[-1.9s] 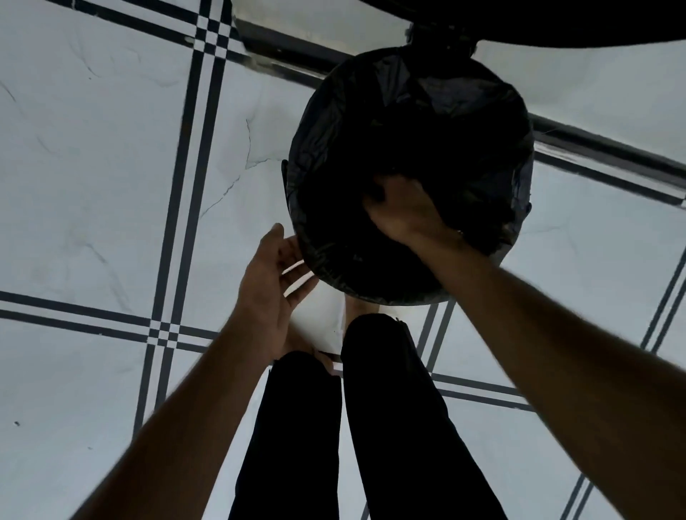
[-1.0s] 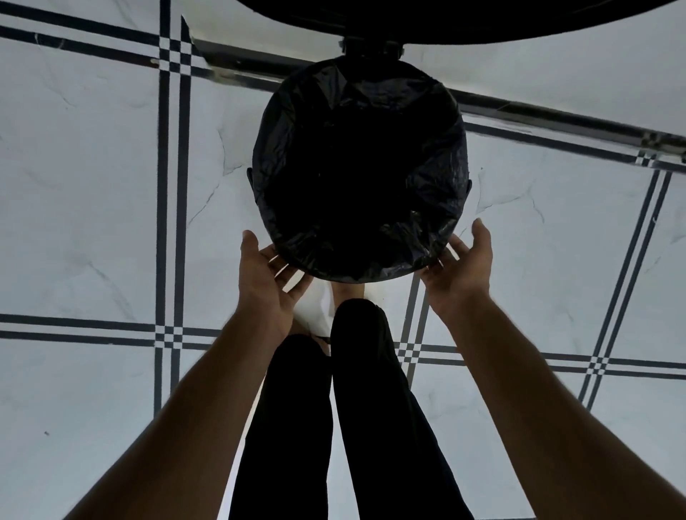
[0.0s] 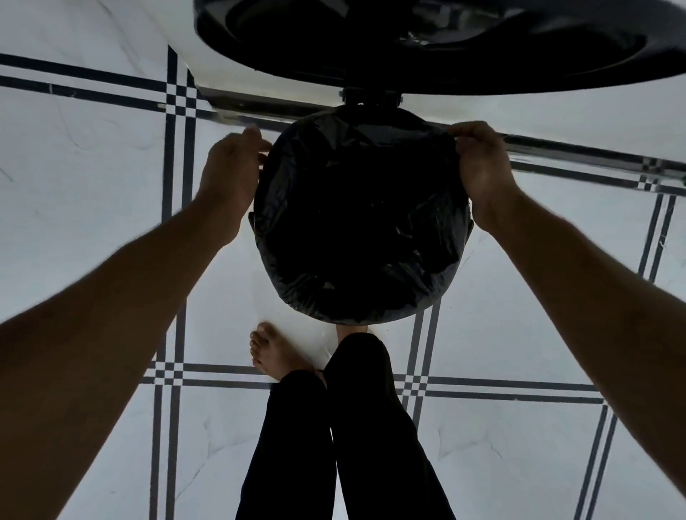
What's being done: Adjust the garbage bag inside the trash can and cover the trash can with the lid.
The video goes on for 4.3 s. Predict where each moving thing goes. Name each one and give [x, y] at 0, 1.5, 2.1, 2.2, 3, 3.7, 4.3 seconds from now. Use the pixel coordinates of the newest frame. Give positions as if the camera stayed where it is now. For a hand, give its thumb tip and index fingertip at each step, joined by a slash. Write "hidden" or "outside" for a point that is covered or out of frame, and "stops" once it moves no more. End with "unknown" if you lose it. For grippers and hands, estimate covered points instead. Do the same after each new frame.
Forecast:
black garbage bag: [361, 212] [389, 256] [367, 210] [364, 210] [362, 207] [365, 207] [380, 200]
black round trash can lid: [434, 41] [414, 124] [429, 63] stops
left hand: [255, 129]/[277, 151] [241, 140]/[240, 114] [254, 194]/[263, 192] [269, 237]/[275, 233] [242, 234]/[275, 246] [219, 252]/[280, 261] [220, 249]/[296, 267]
right hand: [462, 147]/[444, 135] [627, 177]/[592, 164] [472, 198]/[474, 182] [459, 219]/[480, 189] [497, 222]/[464, 239] [422, 216]/[410, 204] [356, 216]/[353, 205]

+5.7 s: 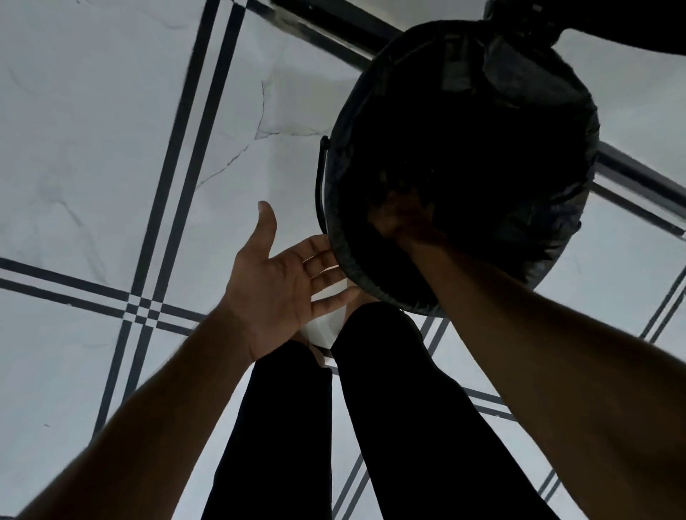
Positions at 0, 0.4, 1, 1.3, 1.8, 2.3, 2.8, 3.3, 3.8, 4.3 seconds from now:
black garbage bag: [461, 166] [449, 165] [450, 172] [449, 171] [461, 174] [466, 175] [437, 183] [541, 273] hidden hidden
black round trash can lid: [616, 19] [616, 19] [616, 19] [616, 19] [616, 19] [616, 19] [616, 19] [586, 114] [490, 176] [450, 156]
left hand: [268, 207]/[348, 237] [279, 231]/[333, 248] [321, 243]/[365, 253] [324, 238]/[362, 248] [313, 148]/[288, 135] [390, 22]/[366, 32] [274, 188]/[278, 201] outside/[461, 1] [359, 178]/[366, 175] [309, 161]/[311, 157]
right hand: [362, 194]/[383, 169] [386, 212]/[394, 205] [555, 288]/[522, 282] [556, 273]/[503, 265] [597, 241]/[612, 225] [625, 102]/[587, 126] [583, 103]/[580, 95] outside [599, 294]/[612, 251] [525, 268]/[560, 234]

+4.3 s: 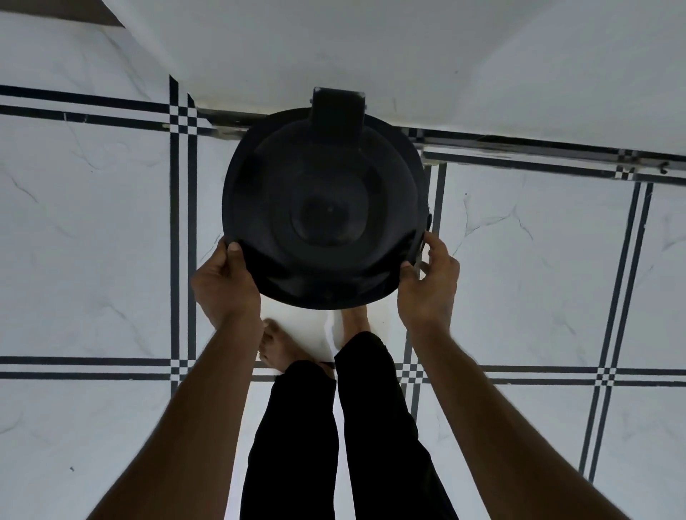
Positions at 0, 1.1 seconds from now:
black round trash can lid: [326, 206] [309, 189]
left hand: [233, 242]/[239, 236] [220, 239]/[202, 237]
right hand: [405, 260]/[422, 230] [406, 232]/[418, 202]

